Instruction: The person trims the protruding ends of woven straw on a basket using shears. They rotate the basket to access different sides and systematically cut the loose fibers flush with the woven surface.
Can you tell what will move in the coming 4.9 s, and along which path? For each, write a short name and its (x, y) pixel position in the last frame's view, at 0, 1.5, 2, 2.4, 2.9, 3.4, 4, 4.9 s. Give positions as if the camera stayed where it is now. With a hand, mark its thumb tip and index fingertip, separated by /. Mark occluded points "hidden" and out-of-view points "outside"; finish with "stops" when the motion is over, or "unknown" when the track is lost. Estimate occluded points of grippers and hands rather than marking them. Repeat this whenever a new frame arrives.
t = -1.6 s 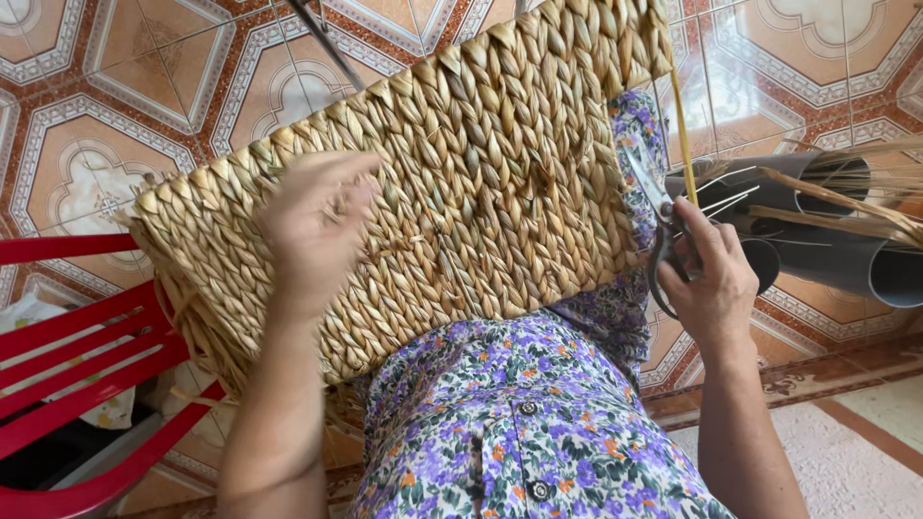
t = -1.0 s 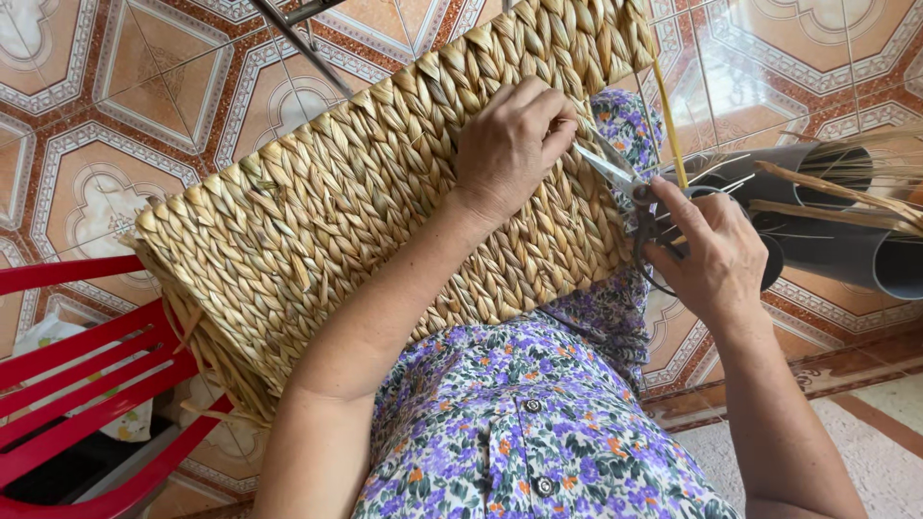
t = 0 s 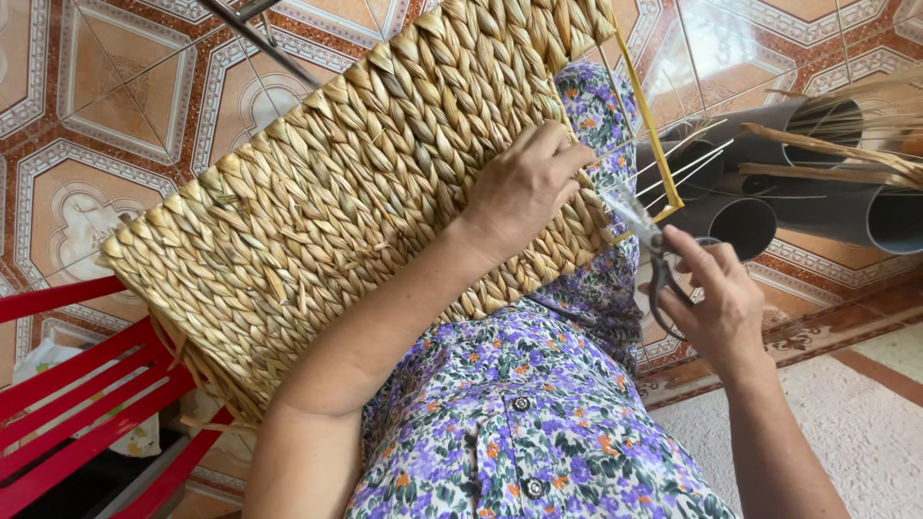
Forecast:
metal shears with dark handles: (656, 245) (624, 225) (694, 227) (634, 260) (574, 225) (609, 213) (569, 228) (593, 218)
left hand: (578, 172)/(580, 164) (592, 179)/(583, 172) (521, 125)/(518, 125) (515, 178)/(502, 156) (519, 180)/(507, 174) (480, 149)/(479, 143) (489, 159)/(482, 157) (493, 149)/(489, 152)
right hand: (652, 287)/(672, 228) (626, 273)/(634, 205) (663, 259)/(699, 209) (627, 296)/(649, 242) (594, 272)/(583, 210) (618, 263)/(617, 199) (586, 270)/(571, 206) (605, 236)/(581, 215)

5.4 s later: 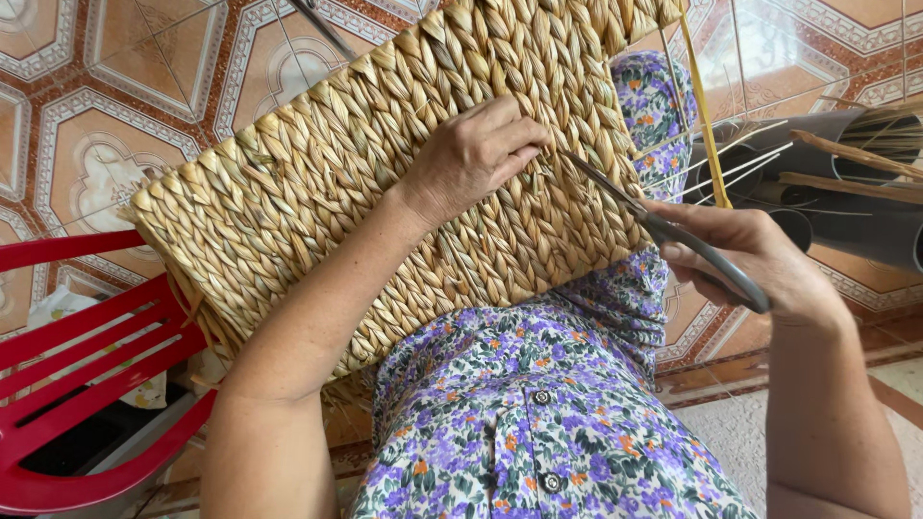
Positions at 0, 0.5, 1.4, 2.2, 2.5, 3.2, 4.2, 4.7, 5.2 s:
metal shears with dark handles: (652, 223) (639, 227) (642, 224) (637, 220) (597, 188) (629, 254) (622, 203) (599, 195) (610, 195)
left hand: (537, 154)/(534, 143) (539, 158)/(539, 143) (537, 154)/(534, 143) (543, 151)/(537, 145) (539, 140)/(534, 133) (555, 198)/(545, 194) (530, 144)/(520, 153) (544, 145)/(528, 149) (494, 169)/(489, 156)
right hand: (665, 254)/(642, 214) (649, 252)/(628, 216) (648, 249)/(629, 208) (648, 270)/(646, 205) (614, 238)/(602, 176) (650, 300)/(635, 240) (640, 252)/(627, 193) (620, 245)/(607, 186) (630, 241)/(623, 182)

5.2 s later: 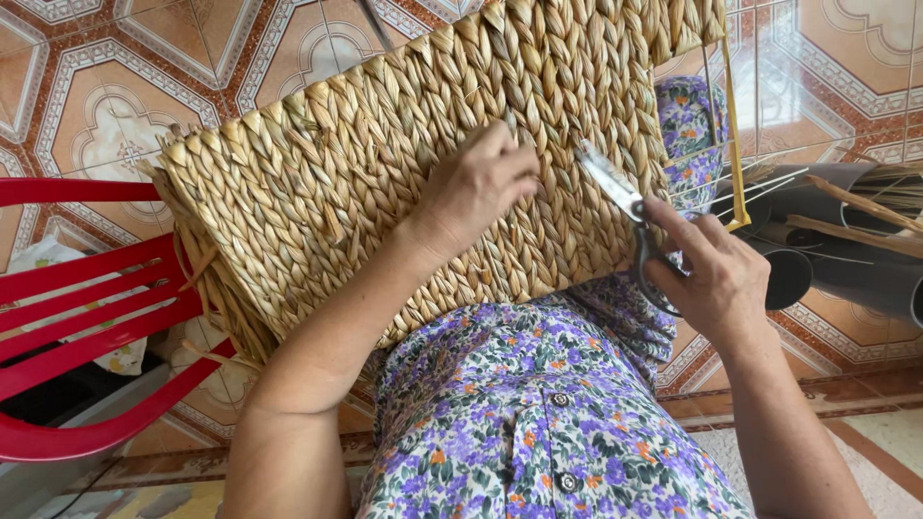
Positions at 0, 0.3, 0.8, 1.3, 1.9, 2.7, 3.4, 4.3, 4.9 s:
metal shears with dark handles: (637, 215) (598, 205) (571, 200) (611, 230) (623, 220) (541, 177) (546, 234) (581, 272) (664, 271)
woven straw basket on wire frame: (437, 173) (435, 174) (430, 175) (433, 176) (433, 178) (420, 177) (421, 180) (418, 189) (414, 193)
left hand: (530, 174)/(528, 160) (520, 145)/(506, 145) (506, 104)/(502, 114) (530, 172)/(523, 164) (467, 115)/(459, 117) (478, 138)/(469, 145) (474, 197)/(464, 195) (503, 234)/(499, 231) (503, 230)/(497, 232)
right hand: (649, 262)/(653, 203) (615, 252)/(606, 191) (593, 248)/(583, 190) (631, 279)/(621, 220) (629, 262)/(627, 205) (568, 227)/(546, 164) (575, 280)/(550, 222) (608, 316)/(581, 260) (668, 320)/(669, 260)

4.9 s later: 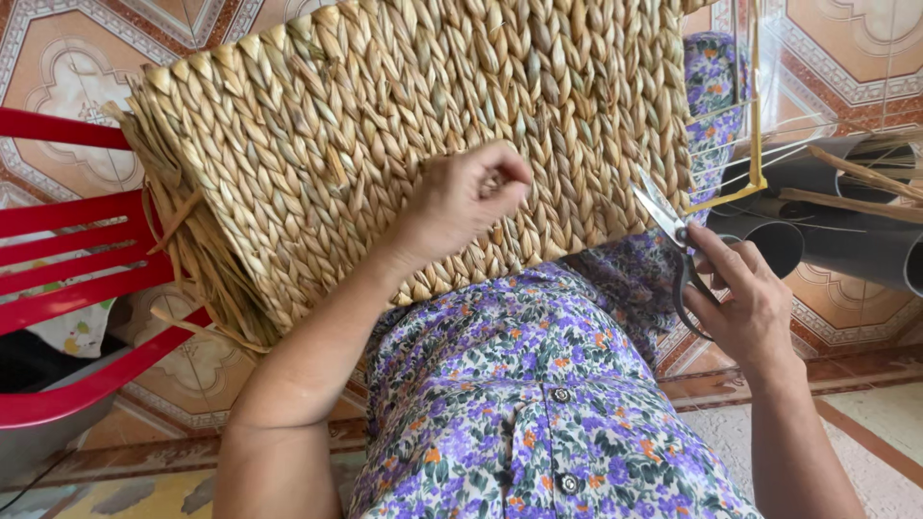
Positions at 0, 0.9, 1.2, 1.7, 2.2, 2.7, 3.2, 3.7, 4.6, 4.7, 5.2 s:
metal shears with dark handles: (681, 239) (671, 290) (669, 287) (677, 284) (596, 163) (518, 83) (562, 111) (611, 161) (539, 174) (558, 175) (517, 182)
woven straw basket on wire frame: (433, 141) (419, 146) (415, 141) (423, 142) (428, 148) (430, 142) (404, 142) (399, 123) (412, 126) (409, 126) (421, 127)
left hand: (527, 186)/(520, 189) (584, 201)/(585, 185) (587, 201)/(584, 187) (595, 199)/(581, 199) (425, 55)/(420, 35) (443, 8)/(434, 16) outside (359, 137)/(332, 100) (441, 118)/(429, 117) (415, 112)/(408, 99) (451, 151)/(432, 150)
right hand: (680, 290)/(689, 227) (674, 316)/(672, 264) (671, 316)/(664, 270) (694, 318)/(683, 266) (617, 220)/(613, 146) (544, 149)/(529, 62) (580, 159)/(574, 90) (627, 208)/(621, 141) (569, 221)/(546, 156) (580, 223)/(561, 158) (554, 231)/(519, 163)

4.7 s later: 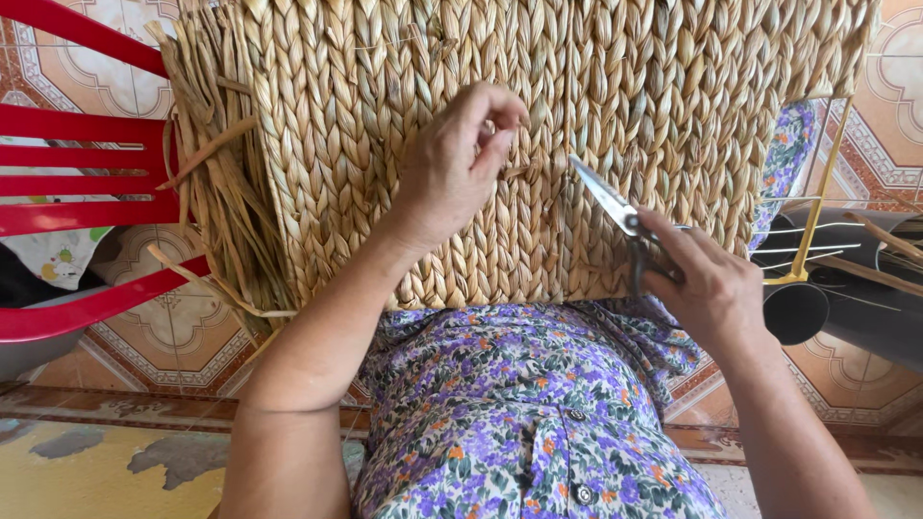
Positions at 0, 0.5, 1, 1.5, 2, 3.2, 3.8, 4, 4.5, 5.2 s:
metal shears with dark handles: (633, 226) (593, 224) (669, 238) (627, 243) (661, 265) (622, 296) (607, 218) (588, 209) (624, 211) (579, 184)
left hand: (522, 135)/(519, 121) (539, 179)/(521, 173) (528, 180)/(528, 180) (573, 200)/(563, 196) (550, 218)/(553, 210) (566, 230)/(552, 229) (521, 169)/(512, 156) (519, 176)/(510, 173) (498, 213)/(514, 213) (487, 118)/(475, 117)
right hand: (640, 277)/(644, 211) (616, 279)/(605, 208) (673, 293)/(680, 228) (645, 296)/(640, 226) (671, 314)/(668, 253) (651, 341)/(636, 281) (633, 272)/(622, 202) (619, 264)/(599, 191) (642, 259)/(633, 194) (607, 237)/(590, 166)

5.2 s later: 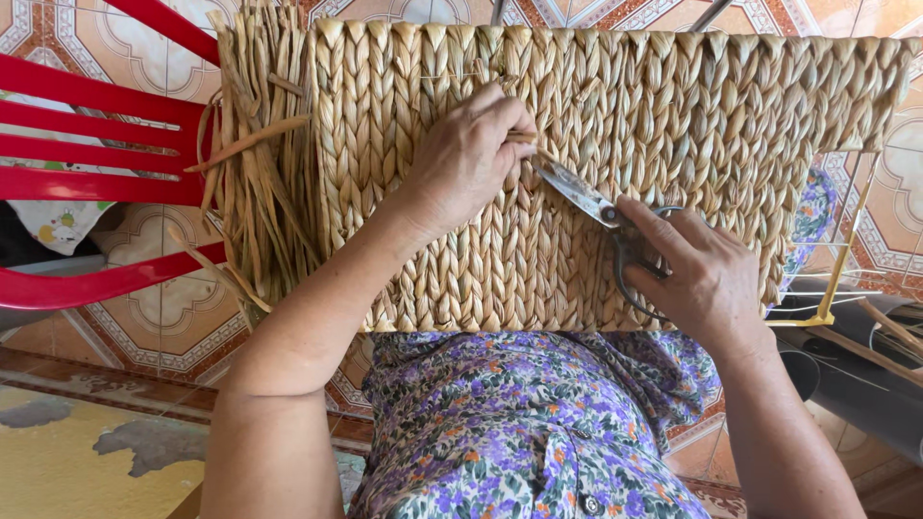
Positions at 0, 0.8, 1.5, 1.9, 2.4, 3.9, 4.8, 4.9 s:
metal shears with dark handles: (610, 218) (633, 228) (609, 226) (599, 217) (680, 242) (597, 196) (586, 179) (605, 171)
woven straw basket on wire frame: (558, 176) (563, 184) (561, 186) (563, 185) (559, 191) (559, 189) (566, 190) (566, 193)
left hand: (534, 145)/(524, 143) (546, 116)/(540, 116) (541, 139)/(535, 126) (551, 145)/(544, 136) (516, 99)/(497, 72) (523, 83)/(504, 82) (513, 46)/(495, 48) (511, 51)/(498, 42)
right hand: (629, 271)/(625, 203) (632, 276)/(648, 205) (651, 252)/(612, 209) (645, 233)/(601, 207) (662, 293)/(691, 208) (584, 268)/(607, 180) (595, 240)/(599, 163) (609, 236)/(611, 158)

